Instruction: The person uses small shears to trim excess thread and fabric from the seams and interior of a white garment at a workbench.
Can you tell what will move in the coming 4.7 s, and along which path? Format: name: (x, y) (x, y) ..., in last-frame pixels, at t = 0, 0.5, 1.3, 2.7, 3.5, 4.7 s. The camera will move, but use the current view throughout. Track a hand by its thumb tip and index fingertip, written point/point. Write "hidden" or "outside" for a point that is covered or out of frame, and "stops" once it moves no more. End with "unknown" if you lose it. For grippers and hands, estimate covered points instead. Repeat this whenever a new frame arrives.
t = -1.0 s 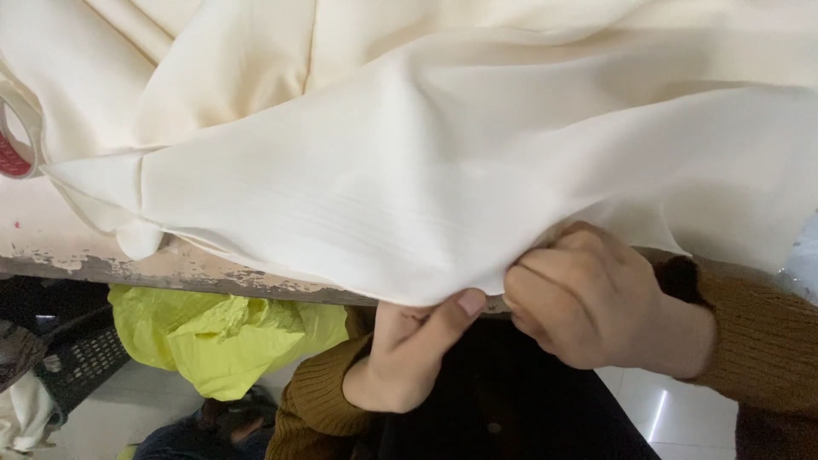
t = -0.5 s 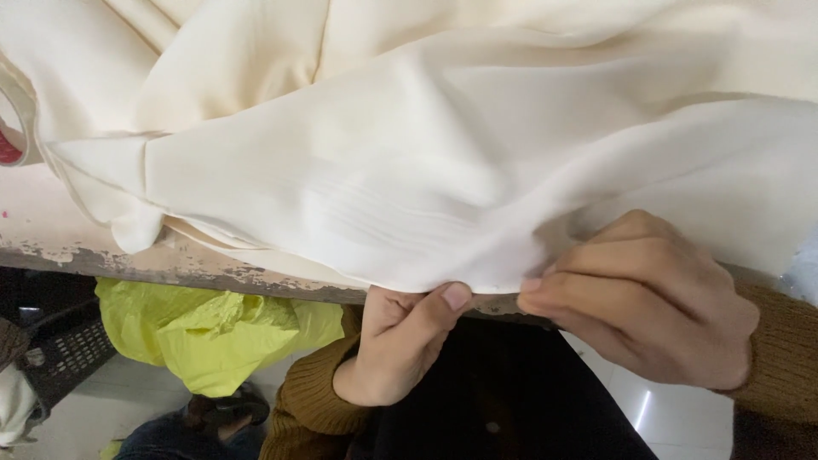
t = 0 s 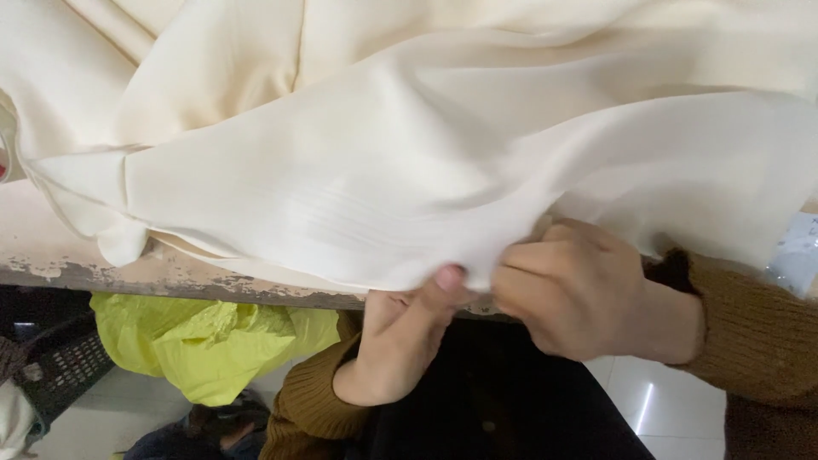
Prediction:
cream-white garment: (396, 141) (394, 133) (390, 136) (390, 139) (407, 90) (414, 73)
left hand: (442, 270)/(471, 234) (405, 262)/(427, 296) (489, 296)/(479, 300) (482, 280)/(462, 265) (242, 194)/(250, 185) (227, 202)/(222, 170)
right hand: (513, 294)/(518, 289) (531, 261)/(540, 266) (526, 299)/(549, 290) (510, 270)/(507, 258) (676, 182)/(699, 213) outside

